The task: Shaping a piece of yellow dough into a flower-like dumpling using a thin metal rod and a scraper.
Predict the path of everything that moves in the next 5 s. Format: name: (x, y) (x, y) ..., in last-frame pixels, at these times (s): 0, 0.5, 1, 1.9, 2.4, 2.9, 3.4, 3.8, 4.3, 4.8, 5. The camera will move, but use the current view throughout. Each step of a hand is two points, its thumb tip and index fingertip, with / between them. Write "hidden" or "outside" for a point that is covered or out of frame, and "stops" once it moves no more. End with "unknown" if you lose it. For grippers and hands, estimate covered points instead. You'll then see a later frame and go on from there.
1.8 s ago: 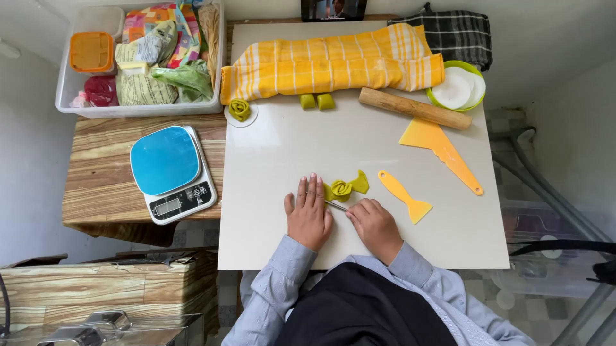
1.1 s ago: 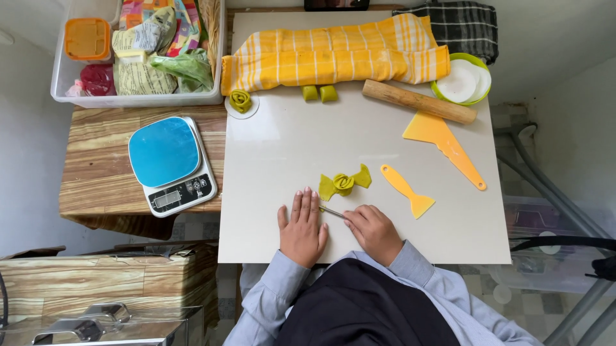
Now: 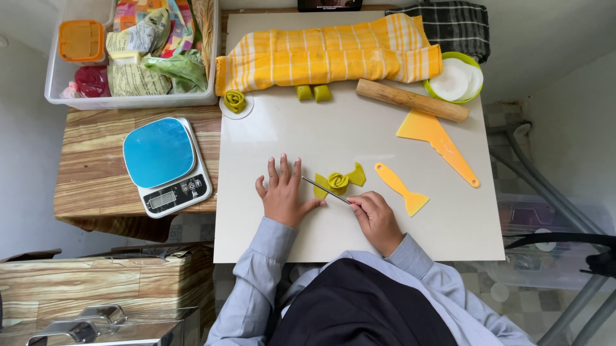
left hand: (326, 202)/(298, 161) (330, 202)/(295, 156) (340, 226)/(321, 201) (347, 229)/(327, 197) (343, 228)/(322, 194) (344, 225)/(328, 196) (338, 226)/(314, 201) (339, 225)/(316, 198) (345, 228)/(319, 195) (342, 216)/(314, 181) (340, 219)/(313, 185)

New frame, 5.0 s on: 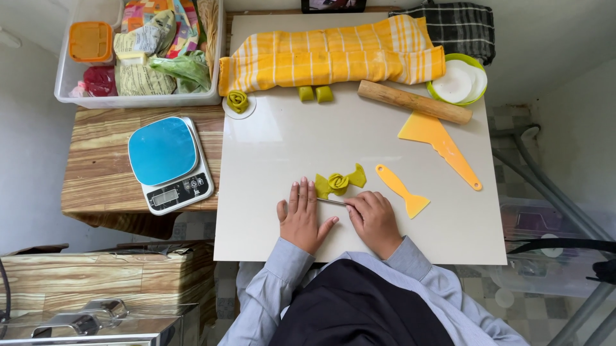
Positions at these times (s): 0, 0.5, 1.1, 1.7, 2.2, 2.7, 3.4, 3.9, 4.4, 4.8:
left hand: (339, 218)/(312, 184) (346, 211)/(315, 167) (338, 229)/(309, 188) (346, 219)/(315, 172) (340, 227)/(310, 184) (345, 213)/(318, 167) (335, 230)/(314, 187) (343, 222)/(323, 178) (339, 227)/(317, 182) (345, 218)/(324, 174)
right hand: (349, 206)/(346, 202) (351, 196)/(353, 195) (347, 203)/(354, 206) (347, 200)/(353, 203) (346, 203)/(350, 203) (340, 202)/(345, 204) (331, 219)/(330, 215) (338, 207)/(338, 203) (334, 218)/(333, 214) (342, 218)/(339, 216)

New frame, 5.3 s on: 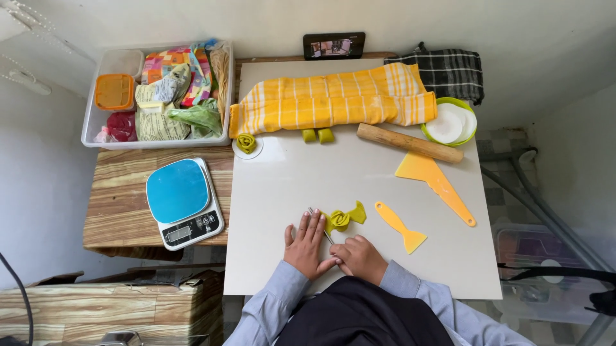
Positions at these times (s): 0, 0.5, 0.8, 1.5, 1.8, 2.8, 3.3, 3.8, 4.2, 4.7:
right hand: (336, 256)/(332, 249) (337, 258)/(332, 252) (344, 252)/(341, 243) (337, 258)/(344, 256) (336, 259)/(345, 256) (326, 253)/(339, 254) (336, 245)/(348, 249) (323, 254)/(336, 256) (335, 247)/(348, 251) (333, 259)/(338, 258)

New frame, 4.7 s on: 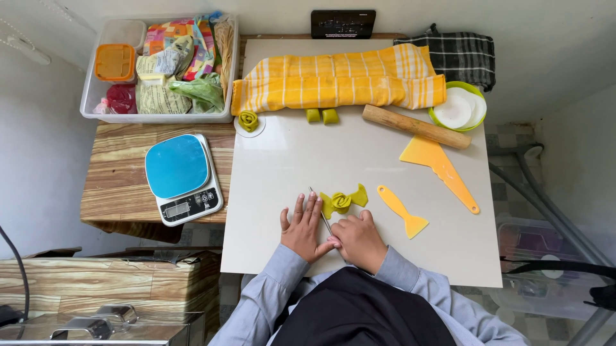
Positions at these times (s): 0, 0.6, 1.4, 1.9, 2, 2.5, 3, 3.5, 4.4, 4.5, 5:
thin metal rod: (322, 214) (326, 214) (322, 215) (327, 214) (325, 214) (317, 225) (320, 201) (323, 206) (326, 206) (327, 205) (323, 203)
left hand: (340, 245)/(319, 200) (349, 243)/(326, 195) (338, 243)/(320, 198) (348, 240)/(328, 192) (345, 242)/(324, 194) (327, 237)/(311, 205) (304, 220)/(302, 215) (312, 224)/(310, 225) (319, 228)/(315, 228) (321, 227)/(316, 229) (313, 220)/(308, 229)
right hand: (333, 240)/(338, 239) (341, 237)/(346, 237) (332, 239)/(339, 241) (341, 234)/(345, 238) (338, 237)/(343, 239) (331, 236)/(338, 238) (335, 188)/(340, 185) (336, 185)/(340, 182) (336, 187)/(341, 181) (335, 186)/(340, 180) (328, 183)/(337, 176)

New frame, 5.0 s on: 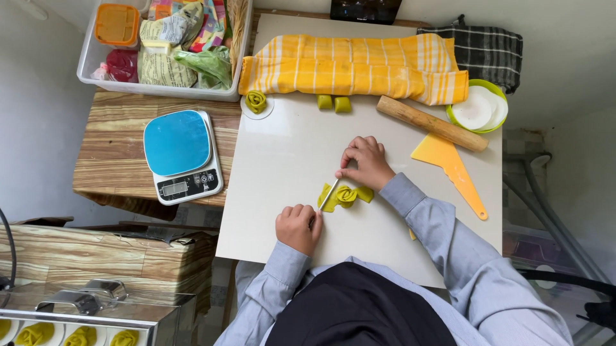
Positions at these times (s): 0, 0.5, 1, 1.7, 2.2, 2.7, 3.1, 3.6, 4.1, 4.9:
left hand: (317, 211)/(311, 220) (327, 215)/(319, 217) (315, 205)/(308, 213) (315, 204)/(308, 210) (323, 210)/(315, 211) (316, 203)/(310, 210) (319, 206)/(314, 208) (311, 199)/(308, 204) (316, 205)/(311, 206) (320, 207)/(315, 207)

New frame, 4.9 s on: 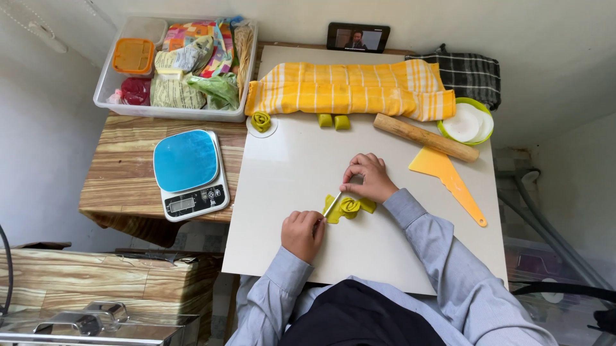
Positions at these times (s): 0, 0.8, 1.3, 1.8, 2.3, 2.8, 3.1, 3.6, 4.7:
left hand: (324, 219)/(320, 219) (321, 219)/(320, 215) (313, 209)/(311, 211) (320, 217)/(318, 217) (320, 213)/(314, 212) (312, 210)/(311, 210) (318, 213)/(315, 211) (314, 210)/(312, 212) (314, 208)/(311, 211)

